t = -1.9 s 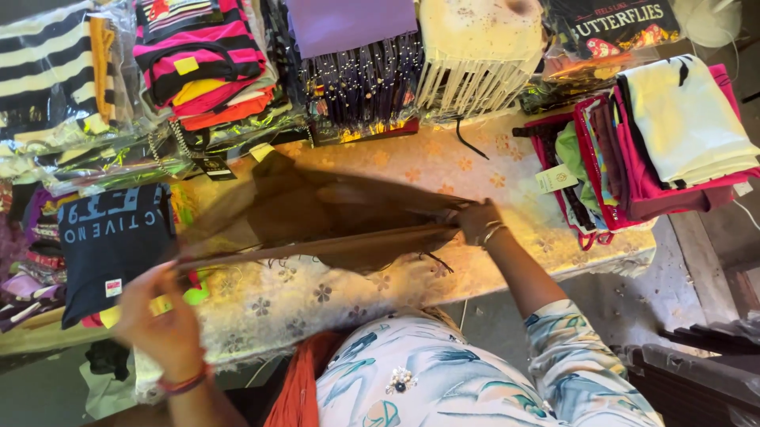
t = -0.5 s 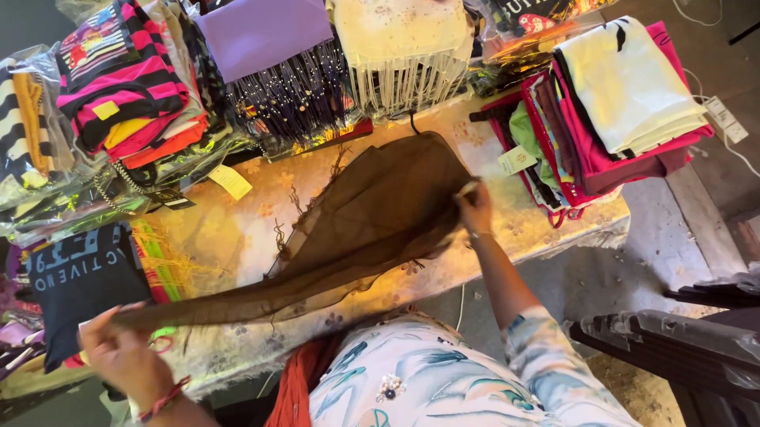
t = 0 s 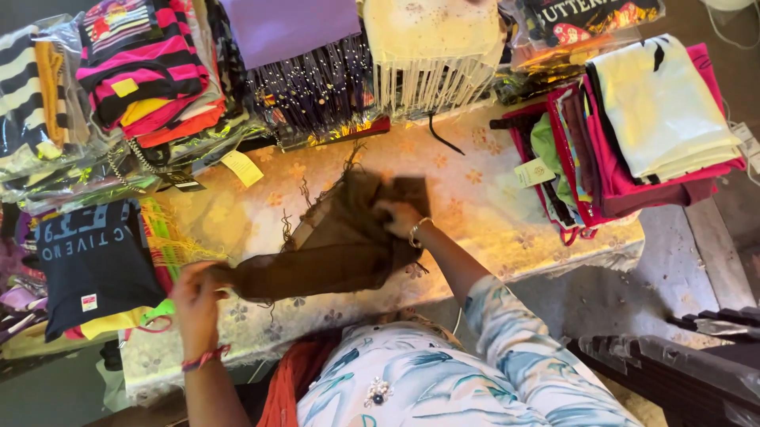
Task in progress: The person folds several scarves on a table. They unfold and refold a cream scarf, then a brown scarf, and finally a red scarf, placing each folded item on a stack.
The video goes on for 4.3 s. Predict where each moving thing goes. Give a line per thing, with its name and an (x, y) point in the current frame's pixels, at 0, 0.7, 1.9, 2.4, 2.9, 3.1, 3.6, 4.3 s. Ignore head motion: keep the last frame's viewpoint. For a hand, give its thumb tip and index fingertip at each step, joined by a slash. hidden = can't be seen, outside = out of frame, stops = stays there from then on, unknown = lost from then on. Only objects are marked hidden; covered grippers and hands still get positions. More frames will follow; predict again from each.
brown fringed scarf: (338, 243) (393, 141) (342, 204) (341, 225) (352, 218) (356, 210) (346, 216) (338, 224)
left hand: (214, 273)/(217, 263) (127, 201)/(125, 196) (71, 225)/(69, 216) (98, 227)/(99, 216) (395, 328)/(416, 303) (403, 313)/(419, 297) (370, 328)/(373, 321) (335, 282)/(340, 276)
right hand: (387, 222)/(380, 200) (559, 173)/(615, 157) (511, 263)/(511, 270) (438, 332)/(434, 327) (472, 221)/(472, 216) (476, 191)/(477, 190) (475, 153)/(477, 149) (431, 226)/(421, 210)

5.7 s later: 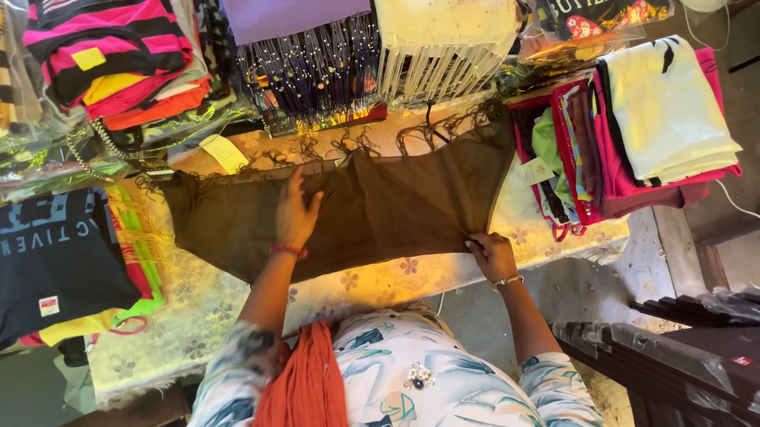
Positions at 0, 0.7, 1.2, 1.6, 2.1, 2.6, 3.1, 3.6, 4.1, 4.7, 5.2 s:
brown fringed scarf: (350, 208) (352, 216) (362, 216) (389, 198) (387, 207) (391, 202) (392, 196) (396, 194) (373, 202) (370, 214) (364, 215)
left hand: (322, 196)/(298, 169) (209, 211)/(179, 201) (191, 190)/(197, 189) (394, 219)/(384, 200) (306, 266)/(274, 245) (344, 280)/(336, 249) (366, 275)/(364, 243) (356, 256)/(351, 230) (295, 209)/(313, 204) (331, 191)/(322, 183) (291, 164)/(287, 152)
right hand: (468, 243)/(472, 238) (439, 248)/(437, 240) (410, 262)/(405, 253) (428, 182)/(403, 187) (402, 176)/(423, 150) (426, 163)/(428, 148) (484, 156)/(509, 145) (506, 156)/(515, 137) (376, 244)/(353, 232) (442, 237)/(438, 210) (441, 252)/(435, 237)

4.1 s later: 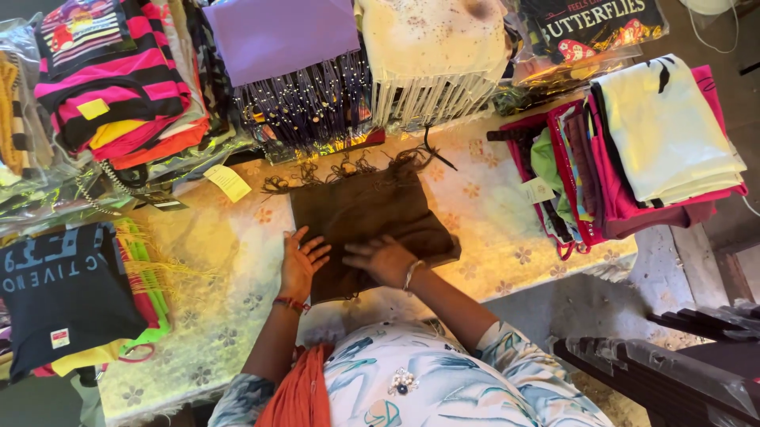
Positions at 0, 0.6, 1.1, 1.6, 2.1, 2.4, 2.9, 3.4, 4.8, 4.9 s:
brown fringed scarf: (368, 225) (366, 237) (359, 239) (355, 234) (356, 233) (356, 247) (352, 234) (346, 238) (371, 177) (377, 166)
left hand: (292, 234)/(310, 228) (327, 215)/(318, 207) (287, 190)/(283, 179) (335, 301)/(329, 261) (312, 296)/(324, 283) (308, 299)/(312, 292) (303, 235)/(291, 213) (321, 293)/(311, 263) (295, 175)/(302, 169) (297, 163)/(303, 159)
right hand: (372, 267)/(349, 256) (437, 258)/(433, 232) (437, 274)/(430, 260) (436, 286)/(431, 264) (443, 269)/(432, 258) (445, 284)/(439, 274) (410, 222)/(415, 192) (412, 255)/(406, 232) (451, 150)/(477, 100) (461, 128)/(489, 79)

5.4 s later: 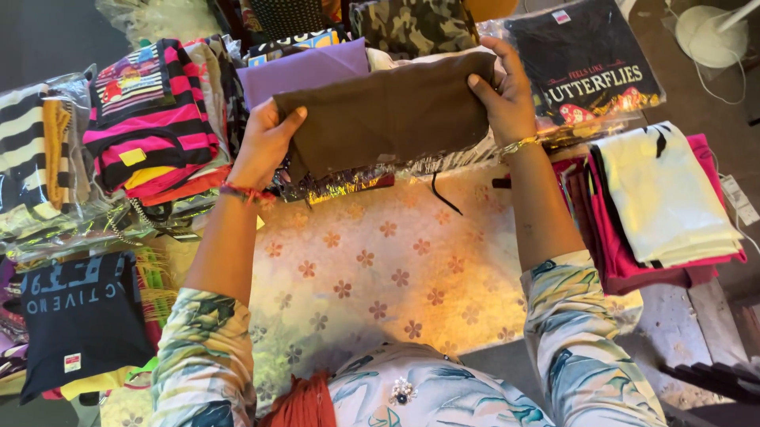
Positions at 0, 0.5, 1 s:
brown fringed scarf: (386, 119) (378, 85) (373, 78)
left hand: (305, 111)/(312, 103) (304, 62)/(314, 54) (305, 57)/(282, 29)
right hand: (468, 81)/(484, 40) (456, 38)/(462, 11) (448, 38)/(459, 9)

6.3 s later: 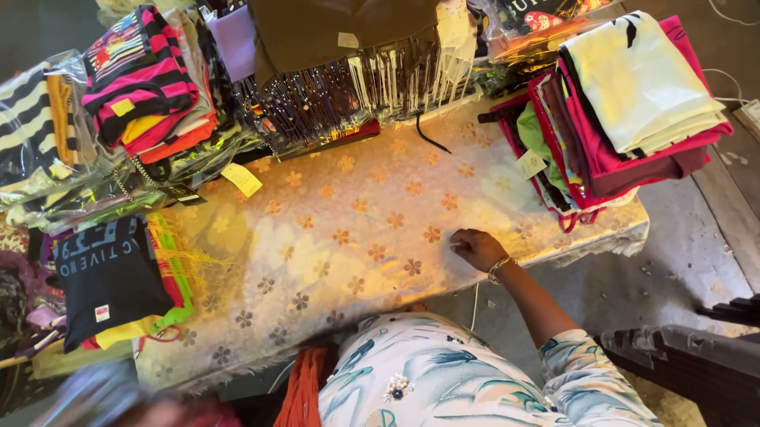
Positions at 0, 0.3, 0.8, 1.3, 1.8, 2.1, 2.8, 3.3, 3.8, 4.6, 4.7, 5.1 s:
blue paisley scarf: hidden (386, 215) (353, 189) (355, 181) (173, 297) (98, 394) (159, 352) stops
red fringed scarf: hidden (354, 297) (318, 268) (369, 248) (352, 250) (362, 234) (382, 226) (378, 235) (360, 219) (371, 220) (366, 218) (375, 212)
right hand: (453, 249)/(453, 241) (438, 253)/(432, 240) (397, 242)/(389, 217) (378, 208)/(370, 194) (375, 273)/(366, 232) (385, 238)/(381, 220) (400, 212)/(388, 200) (403, 222)/(392, 199) (416, 183)/(410, 174) (459, 159)/(453, 149) (459, 160)/(453, 151) (494, 143)/(479, 136)

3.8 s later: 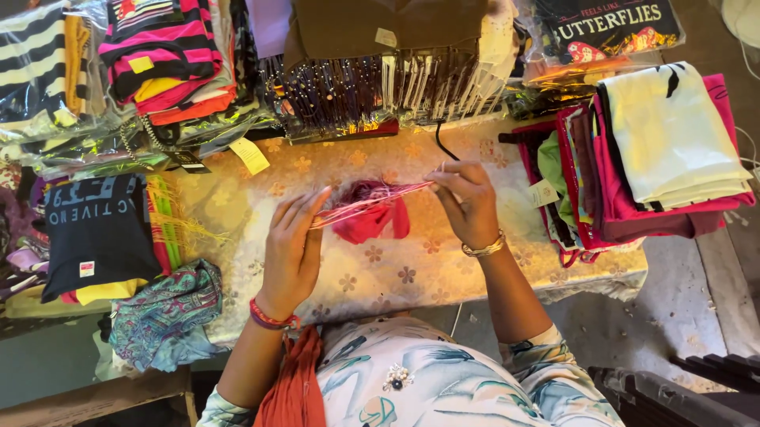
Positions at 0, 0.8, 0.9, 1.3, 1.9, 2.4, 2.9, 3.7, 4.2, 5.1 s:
red fringed scarf: (370, 213) (382, 216) (377, 214) (387, 209) (380, 199) (423, 201) (411, 209) (315, 251) (336, 237) (350, 199)
left hand: (318, 222)/(326, 192) (350, 220)/(351, 215) (335, 214)/(341, 204) (270, 199)/(286, 185) (234, 217)/(233, 213) (294, 233)/(288, 215) (384, 211)/(387, 206) (285, 237)/(302, 222) (286, 215)/(285, 210) (339, 240)/(344, 234)
right hand: (432, 186)/(428, 176) (479, 169)/(475, 159) (479, 171)/(475, 161) (517, 159)/(503, 149) (583, 134)/(575, 119) (476, 194)/(477, 170) (442, 215)/(437, 200) (395, 244)/(388, 238) (365, 255)/(357, 233) (394, 175)/(387, 163)

